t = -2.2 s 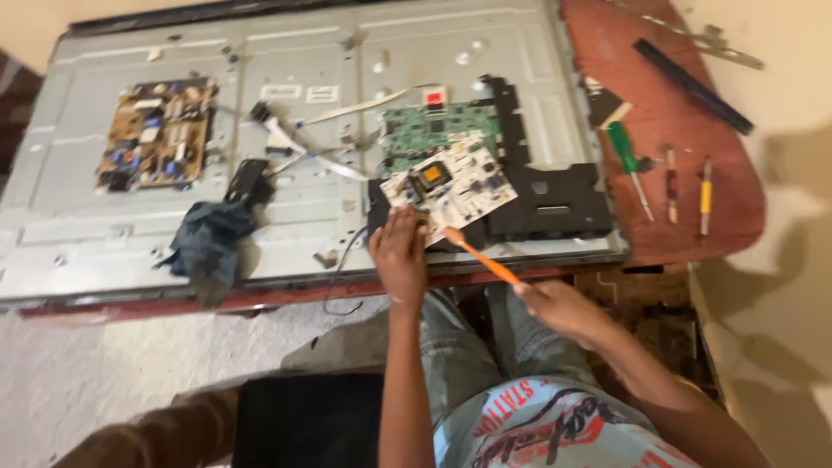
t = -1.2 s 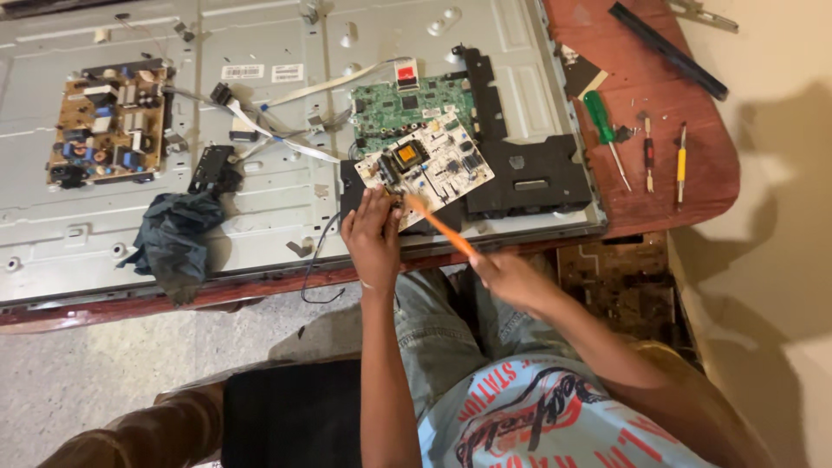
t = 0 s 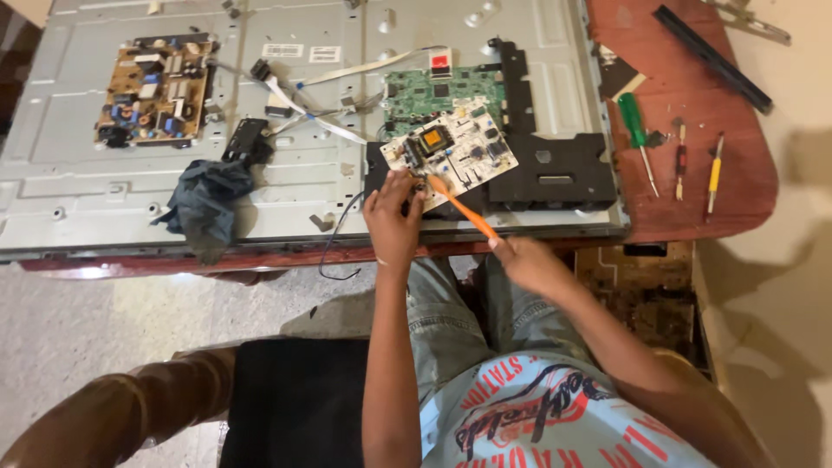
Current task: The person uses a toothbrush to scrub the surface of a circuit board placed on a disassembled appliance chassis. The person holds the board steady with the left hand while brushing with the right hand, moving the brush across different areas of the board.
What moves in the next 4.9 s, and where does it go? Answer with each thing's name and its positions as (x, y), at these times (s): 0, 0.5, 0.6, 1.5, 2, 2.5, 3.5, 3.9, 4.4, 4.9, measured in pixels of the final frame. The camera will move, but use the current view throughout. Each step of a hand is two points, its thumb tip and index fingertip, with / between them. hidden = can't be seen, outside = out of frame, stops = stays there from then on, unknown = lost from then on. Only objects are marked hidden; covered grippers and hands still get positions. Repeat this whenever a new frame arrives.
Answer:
orange toothbrush: (468, 213) (467, 231) (474, 232) (494, 218) (474, 214) (480, 204) (468, 205) (477, 210) (480, 206) (469, 215)
right hand: (495, 245)/(509, 266) (492, 253)/(504, 274) (498, 257)/(511, 279) (511, 242)/(527, 264) (506, 239)/(516, 269) (506, 234)/(515, 264) (494, 240)/(505, 272) (506, 240)/(516, 272) stops

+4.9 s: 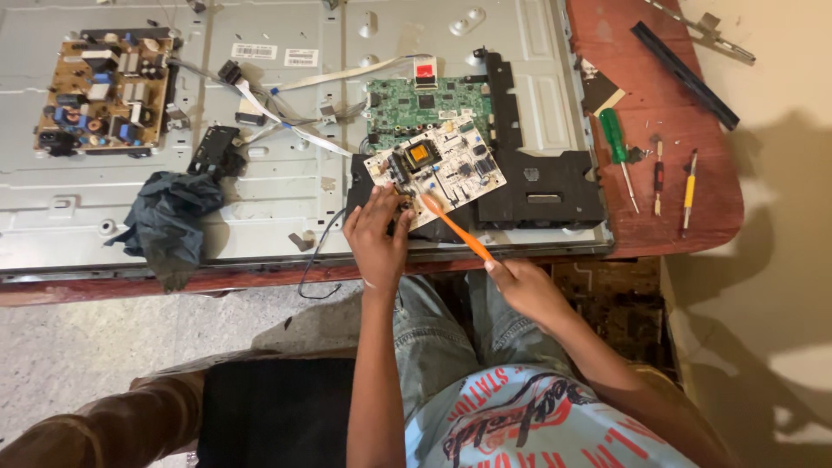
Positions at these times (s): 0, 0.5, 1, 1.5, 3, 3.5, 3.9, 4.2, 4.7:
orange toothbrush: (459, 230) (460, 221) (460, 218) (449, 234) (457, 234) (455, 240) (465, 249) (459, 243) (472, 223)
right hand: (490, 262)/(502, 288) (486, 258)/(499, 279) (488, 256)/(502, 283) (481, 264)/(494, 286) (485, 266)/(496, 298) (479, 263)/(487, 296) (487, 270)/(496, 301) (490, 269)/(496, 295) (488, 257)/(495, 289)

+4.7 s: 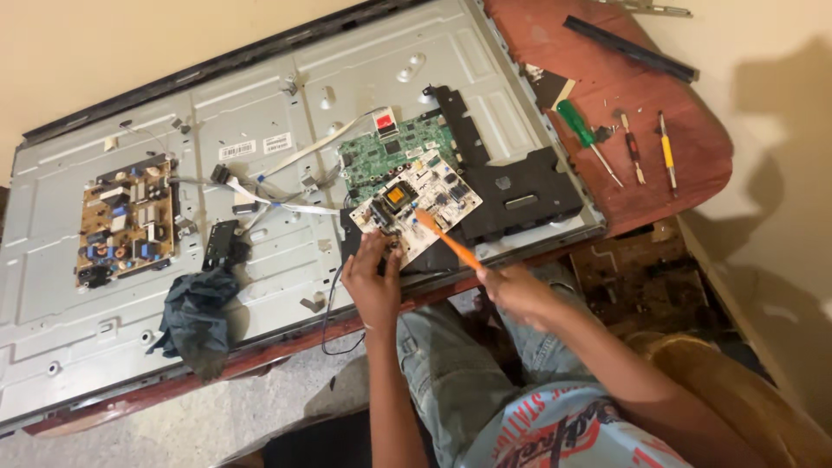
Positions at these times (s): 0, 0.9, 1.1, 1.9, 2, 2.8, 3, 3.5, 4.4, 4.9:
orange toothbrush: (452, 243) (448, 259) (446, 277) (454, 257) (452, 258) (457, 266) (461, 257) (458, 253) (462, 267) (460, 272)
left hand: (398, 252)/(388, 241) (397, 253)/(387, 242) (397, 252)/(386, 240) (391, 250)/(387, 244) (392, 250)/(387, 243) (398, 252)/(395, 245) (396, 253)/(394, 245) (390, 258)/(374, 242) (392, 431)/(362, 430) (395, 429)/(375, 429)
right hand: (477, 271)/(492, 300) (479, 288)/(496, 316) (482, 294)/(497, 324) (483, 277)/(501, 300) (485, 279)/(506, 305) (491, 280)/(506, 303) (492, 277)/(510, 304) (506, 289)/(509, 288) (511, 303)/(497, 300) (513, 306)/(505, 312)

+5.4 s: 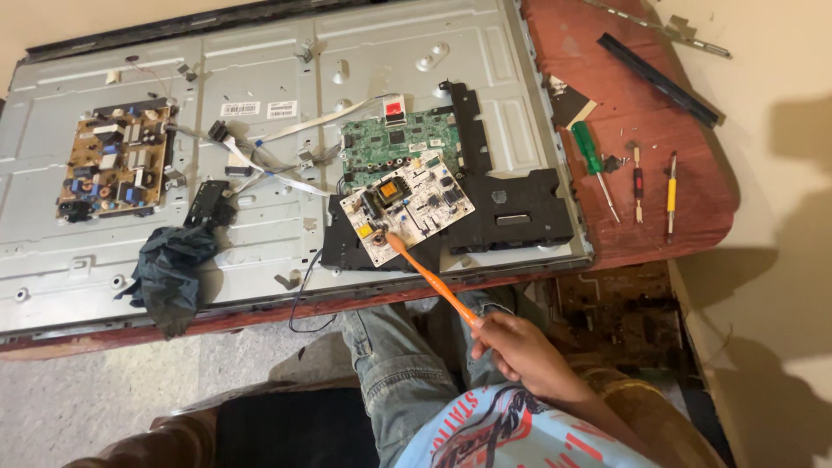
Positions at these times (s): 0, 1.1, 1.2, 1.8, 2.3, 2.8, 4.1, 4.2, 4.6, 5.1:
orange toothbrush: (435, 282) (446, 270) (445, 271) (435, 282) (437, 280) (424, 264) (432, 264) (431, 274) stops
left hand: (344, 401)/(333, 398) (379, 247)/(371, 227) stops
right hand: (484, 323)/(477, 337) (497, 305)/(486, 324) (503, 306)/(491, 311) (476, 321)/(481, 313) (466, 305)/(464, 286) (453, 288)/(465, 318) (459, 286)/(469, 319) (464, 294)/(474, 326) (464, 296)/(473, 328) (464, 290)/(476, 322)

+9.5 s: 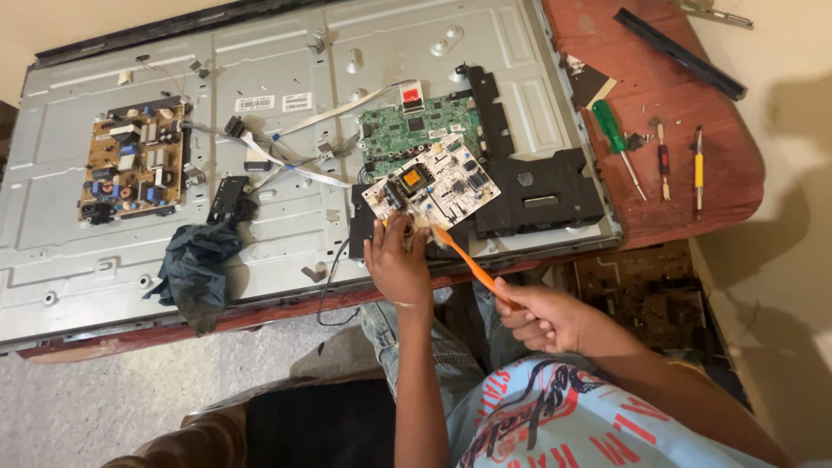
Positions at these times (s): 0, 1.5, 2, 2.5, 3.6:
orange toothbrush: (472, 265) (471, 259) (467, 246) (453, 246) (475, 252)
left hand: (423, 229)/(405, 220) (418, 230)/(406, 221) (407, 235)/(406, 217) (410, 230)/(406, 218) (422, 220)/(401, 217)
right hand: (500, 275)/(511, 308) (496, 271)/(508, 303) (495, 263)/(504, 296) (486, 265)/(501, 297) (506, 271)/(514, 301)

